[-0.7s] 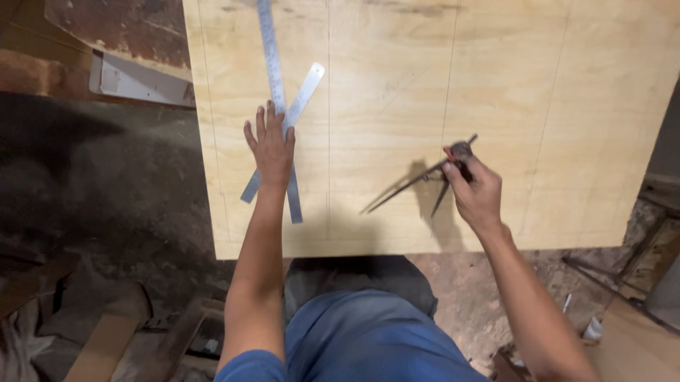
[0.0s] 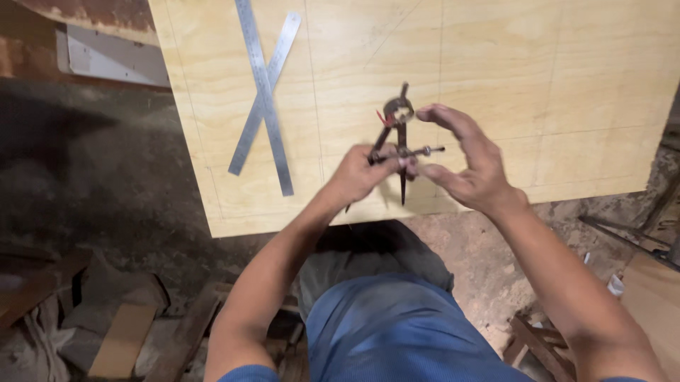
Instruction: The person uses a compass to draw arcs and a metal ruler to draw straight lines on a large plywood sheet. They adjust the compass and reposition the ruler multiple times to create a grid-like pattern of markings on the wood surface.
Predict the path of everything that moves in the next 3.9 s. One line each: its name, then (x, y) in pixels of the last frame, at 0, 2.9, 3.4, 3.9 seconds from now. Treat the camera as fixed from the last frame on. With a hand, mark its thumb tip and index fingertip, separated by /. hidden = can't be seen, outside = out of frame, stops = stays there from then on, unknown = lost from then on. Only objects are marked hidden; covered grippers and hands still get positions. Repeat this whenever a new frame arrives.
metal divider compass: (391, 143) (419, 123) hidden hidden
left hand: (404, 161)/(412, 165) (367, 141)/(366, 122) (406, 157)/(399, 118) unknown
right hand: (418, 167)/(434, 106) (417, 130)/(426, 118) unknown

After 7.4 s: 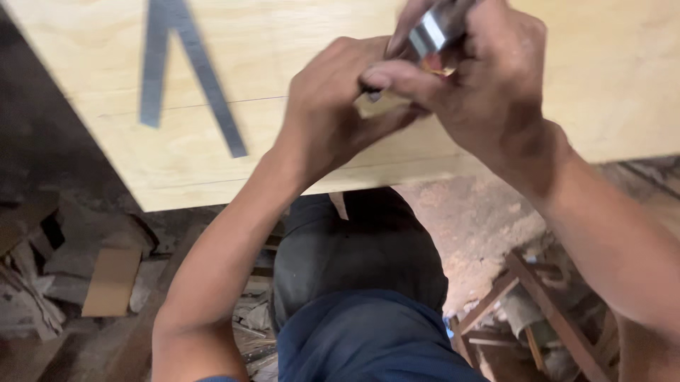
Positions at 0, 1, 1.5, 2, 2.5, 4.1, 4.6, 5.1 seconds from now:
metal divider compass: (425, 48) (360, 28) (363, 43) (366, 58) (336, 48) (460, 44) (456, 50) (467, 43)
left hand: (405, 107)/(398, 61) (368, 28)/(370, 22) unknown
right hand: (382, 66)/(415, 38) (371, 43)/(384, 32) unknown

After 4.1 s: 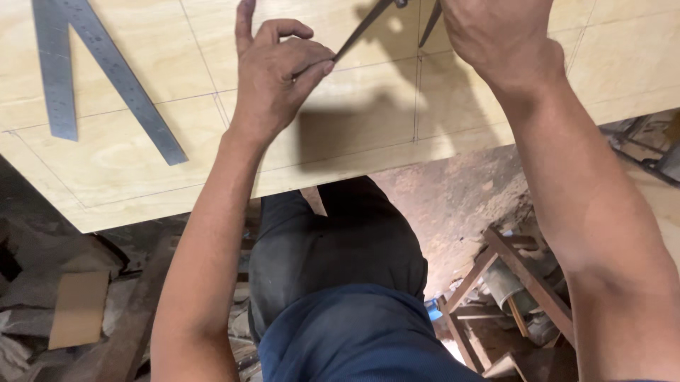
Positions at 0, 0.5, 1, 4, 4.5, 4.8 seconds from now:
metal divider compass: (398, 8) (396, 15) (406, 8) outside outside outside
left hand: (328, 63)/(331, 59) (331, 60)/(334, 54) (322, 183)/(334, 179) outside outside outside

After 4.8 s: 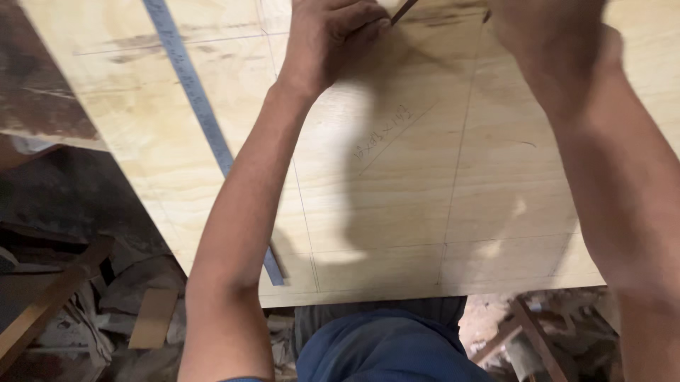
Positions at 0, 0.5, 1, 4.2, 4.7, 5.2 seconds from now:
metal divider compass: (406, 8) (559, 176) (561, 167) stops
long steel ruler: (191, 85) (176, 103) (158, 115) (75, 99) stops
short steel ruler: hidden (244, 199) (225, 175) (212, 168) stops
long dark steel ruler: hidden hidden outside hidden (351, 183) (358, 121)
purple ballpoint pen: hidden hidden outside (389, 280) (395, 285) (389, 292)
left hand: (381, 19)/(382, 17) (267, 214)/(229, 194) (229, 161)/(191, 145) unknown

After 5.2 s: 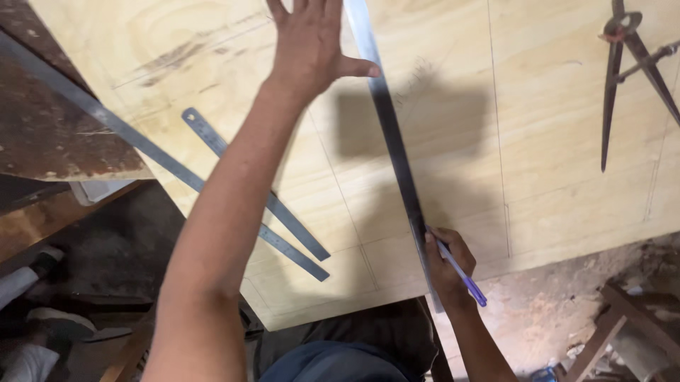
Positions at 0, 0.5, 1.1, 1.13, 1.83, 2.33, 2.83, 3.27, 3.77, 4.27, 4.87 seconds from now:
long dark steel ruler: (380, 90) (380, 85) (378, 85) (378, 84) (378, 82) (377, 87) (379, 86) (380, 83) (381, 83) (403, 169) (406, 197)
purple ballpoint pen: (458, 268) (457, 271) (458, 274) (458, 274) (469, 274) outside outside outside (459, 209) (427, 293) (457, 255)
right hand: (427, 237)/(432, 230) (428, 237)/(434, 232) (430, 239)/(434, 233) (430, 239)/(434, 233) (435, 239)/(442, 234) outside outside outside (428, 184)/(423, 171) (427, 289)/(417, 270) (434, 240)/(437, 232)

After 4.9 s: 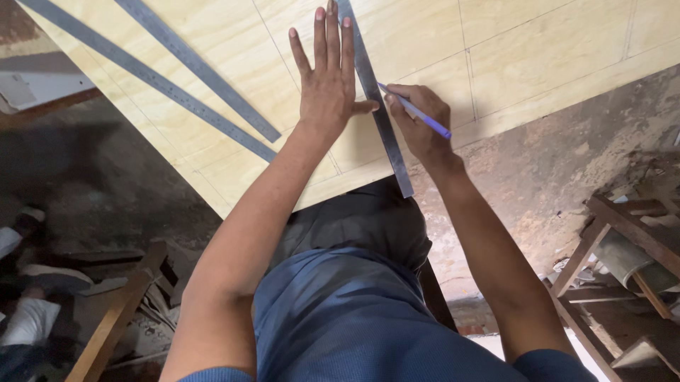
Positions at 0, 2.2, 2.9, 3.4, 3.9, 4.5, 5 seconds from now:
long dark steel ruler: (362, 64) outside outside outside outside outside outside
purple ballpoint pen: (415, 111) (430, 119) (433, 133) (459, 68) outside outside outside
right hand: (390, 97)/(393, 87) (396, 91)/(400, 85) (398, 101)/(404, 95) (402, 44)/(409, 46) outside outside outside

